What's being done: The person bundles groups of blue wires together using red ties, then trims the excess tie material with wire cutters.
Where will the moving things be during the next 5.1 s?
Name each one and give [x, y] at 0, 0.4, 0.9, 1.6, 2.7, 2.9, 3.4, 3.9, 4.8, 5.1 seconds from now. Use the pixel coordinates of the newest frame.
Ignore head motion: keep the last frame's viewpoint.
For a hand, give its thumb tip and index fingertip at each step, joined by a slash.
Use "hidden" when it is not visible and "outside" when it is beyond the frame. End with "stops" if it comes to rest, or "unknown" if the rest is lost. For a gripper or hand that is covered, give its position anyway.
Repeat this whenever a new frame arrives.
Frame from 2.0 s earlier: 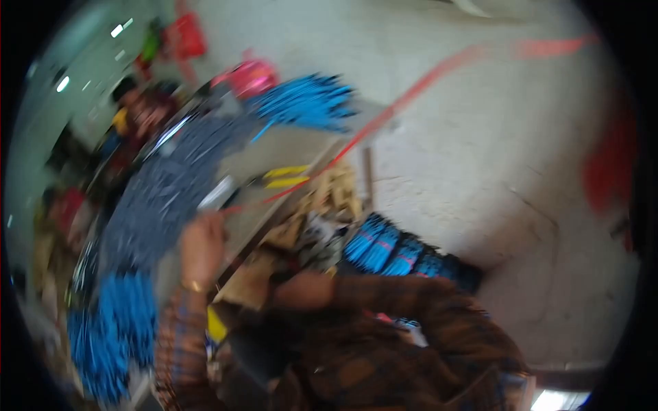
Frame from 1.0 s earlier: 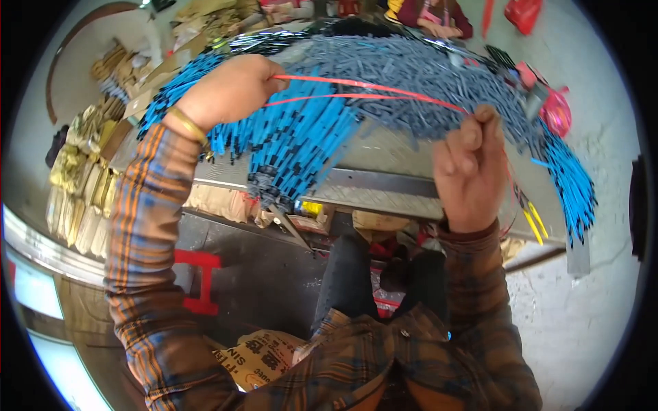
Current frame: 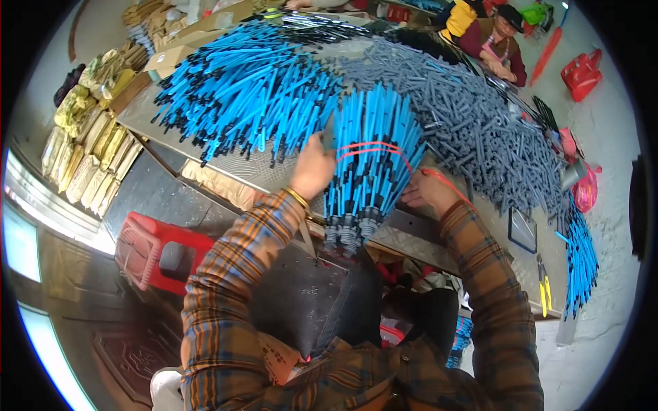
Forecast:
red plastic tie: [376, 147] [384, 147] [376, 127] [381, 163] [461, 259] [431, 302] [443, 312] [421, 323] [430, 341] [425, 352]
bundle of blue wires: [370, 164] [379, 165] [385, 96] [375, 104] [461, 355] [432, 354] [438, 350] [439, 341] [443, 345] [439, 351]
left hand: [328, 150]/[328, 150] [345, 162]/[347, 163] [318, 44]/[341, 49] [320, 91]/[340, 90] [453, 320]/[445, 315] [435, 327]/[431, 324] [421, 319]/[426, 314] [418, 317]/[420, 310] [405, 347]/[414, 342] [404, 356]/[409, 350]
right hand: [409, 173]/[402, 181] [405, 166]/[386, 175] [446, 91]/[424, 93] [425, 111]/[412, 108] [459, 258]/[457, 266] [431, 308]/[438, 308] [441, 316]/[435, 321] [417, 334]/[413, 335] [422, 355]/[417, 358] [413, 372]/[410, 372]

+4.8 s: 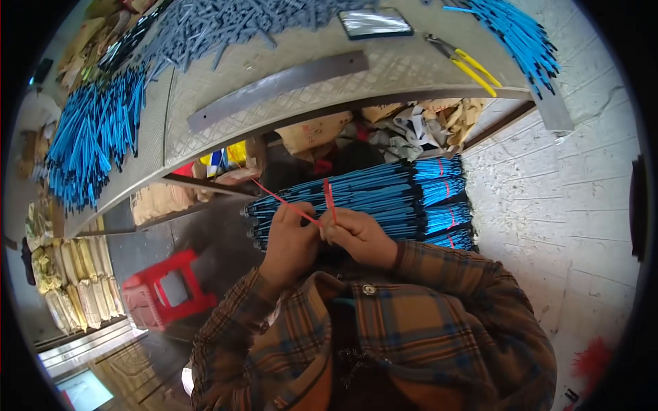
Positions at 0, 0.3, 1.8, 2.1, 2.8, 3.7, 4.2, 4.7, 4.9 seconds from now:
red plastic tie: [328, 211] [317, 229] [308, 229] [310, 228] [309, 231] [309, 218] [323, 207] [318, 202] [323, 209]
bundle of blue wires: [337, 208] [330, 218] [320, 224] [319, 225] [320, 225] [319, 227] [324, 211] [322, 206] [327, 212]
left hand: [317, 231]/[322, 221] [318, 243]/[317, 233] [307, 241]/[314, 242] [306, 241]/[312, 240] [309, 239]/[316, 237] [288, 172]/[297, 187] [325, 242]/[325, 253] [336, 250]/[326, 256] [332, 259]/[325, 265]
right hand: [325, 233]/[328, 239] [314, 260]/[318, 262] [326, 226]/[326, 219] [380, 217]/[359, 220] [335, 243]/[347, 236] [310, 203]/[322, 204] [304, 186]/[309, 176] [285, 174]/[294, 163] [291, 177]/[301, 168]

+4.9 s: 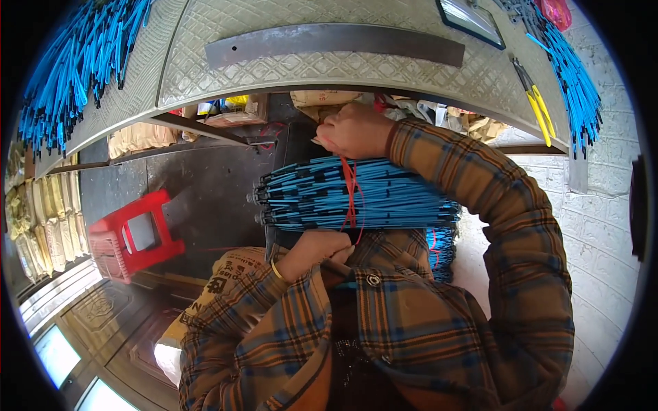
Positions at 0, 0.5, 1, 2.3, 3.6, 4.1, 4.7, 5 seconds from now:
red plastic tie: [351, 190] [362, 200] [368, 230] [343, 244] [328, 225] [321, 220] [315, 207] [321, 226]
bundle of blue wires: [355, 194] [358, 202] [354, 225] [353, 243] [345, 233] [347, 226] stops
left hand: [347, 247]/[337, 251] [332, 260]/[332, 257] [280, 246]/[289, 243] [329, 200]/[333, 206] [328, 214]/[335, 227] [317, 196]/[326, 211] [312, 201]/[317, 220] [312, 200]/[325, 205]
right hand: [321, 143]/[334, 134] [342, 164]/[348, 164] [355, 187]/[361, 198] [329, 201]/[341, 206] [338, 208]/[351, 204] [334, 240]/[347, 237] [334, 237]/[341, 231] [334, 251]/[336, 244]

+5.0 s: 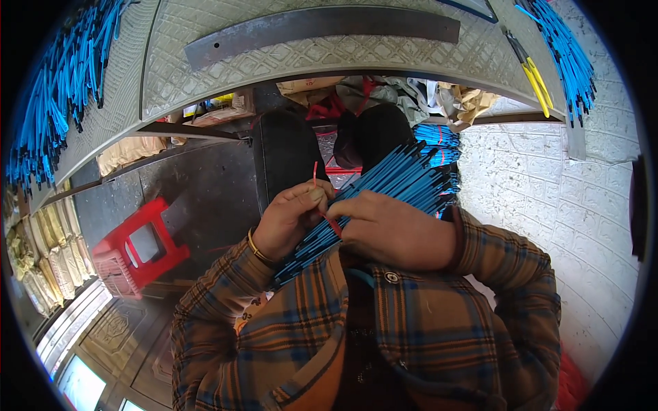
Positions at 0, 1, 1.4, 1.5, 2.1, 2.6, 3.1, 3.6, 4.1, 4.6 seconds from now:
red plastic tie: [330, 219] [354, 210] [351, 218] [351, 220] [346, 231] [327, 223] [344, 232] [343, 233] [346, 232] [335, 237]
left hand: [317, 192]/[331, 196] [353, 219]/[348, 227] [348, 229]/[348, 222] [350, 231]/[348, 223] [346, 230]/[337, 228] [337, 236]/[329, 232] [339, 224]/[338, 222] [335, 227]/[333, 222] [317, 244]/[320, 222] [305, 244]/[314, 191]
right hand: [347, 243]/[348, 237] [360, 260]/[362, 256] [349, 237]/[351, 234] [344, 224]/[343, 220] [372, 233]/[371, 227] [364, 253]/[369, 246] [360, 208]/[353, 199] [360, 214]/[351, 209] [364, 215]/[348, 193] [366, 238]/[326, 203]

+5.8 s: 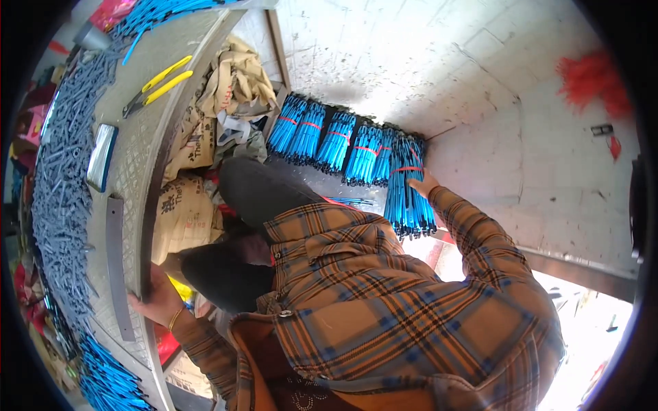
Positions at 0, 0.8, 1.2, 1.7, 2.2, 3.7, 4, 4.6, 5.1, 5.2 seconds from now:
red plastic tie: [408, 170] [409, 173] [373, 123] [369, 151] [365, 143] stops
bundle of blue wires: [408, 187] [409, 188] [372, 139] [366, 156] [363, 148] stops
left hand: [128, 292]/[133, 268] [129, 285]/[130, 262] [125, 285]/[128, 262] [126, 286]/[130, 263] [127, 288]/[131, 263] [125, 282]/[128, 261] [124, 277]/[126, 257] [123, 281]/[125, 262] [126, 269]/[133, 252] [126, 270]/[134, 253]
right hand: [407, 181]/[423, 167] [415, 191]/[436, 176] [386, 142]/[408, 127] [365, 179]/[379, 166] [364, 195]/[373, 181] [364, 212]/[371, 204] [369, 208]/[377, 202] [363, 208]/[366, 206] [386, 203]/[387, 201] [387, 202]/[388, 201]

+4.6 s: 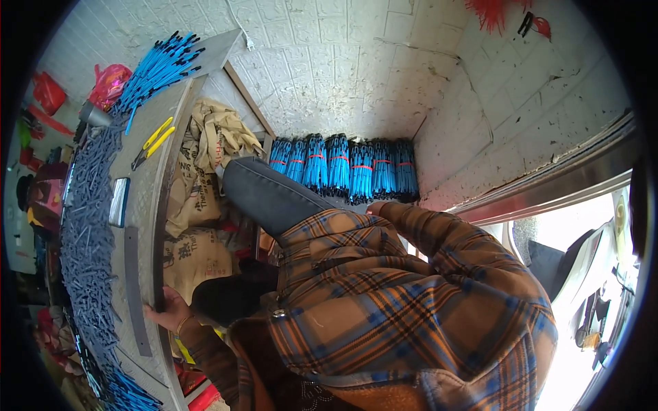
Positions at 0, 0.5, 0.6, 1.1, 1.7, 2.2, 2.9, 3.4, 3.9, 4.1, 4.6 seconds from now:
blue wire rib with black ends: hidden hidden hidden hidden hidden [145, 74] [113, 251] [128, 250] [136, 319] [126, 317] [99, 261]
blue wire rib with black ends: hidden hidden hidden hidden hidden hidden hidden hidden hidden [136, 87] [107, 234]
left hand: [142, 305]/[145, 293] [145, 295]/[152, 284] [145, 296]/[152, 283] [152, 306]/[158, 293] [164, 316]/[164, 300] [174, 312]/[181, 299] [96, 283]/[104, 276] [104, 293]/[107, 277] [127, 344]/[128, 325] [118, 341]/[116, 319] [76, 271]/[75, 270]
right hand: [363, 219]/[366, 217] [392, 213]/[392, 211] [392, 211]/[393, 210] [315, 172]/[319, 174] [156, 57]/[153, 50] [154, 64]/[158, 61] [152, 210]/[139, 208] [173, 208]/[152, 222] [159, 69]/[157, 66] [149, 80]/[148, 76] [155, 185]/[137, 181]

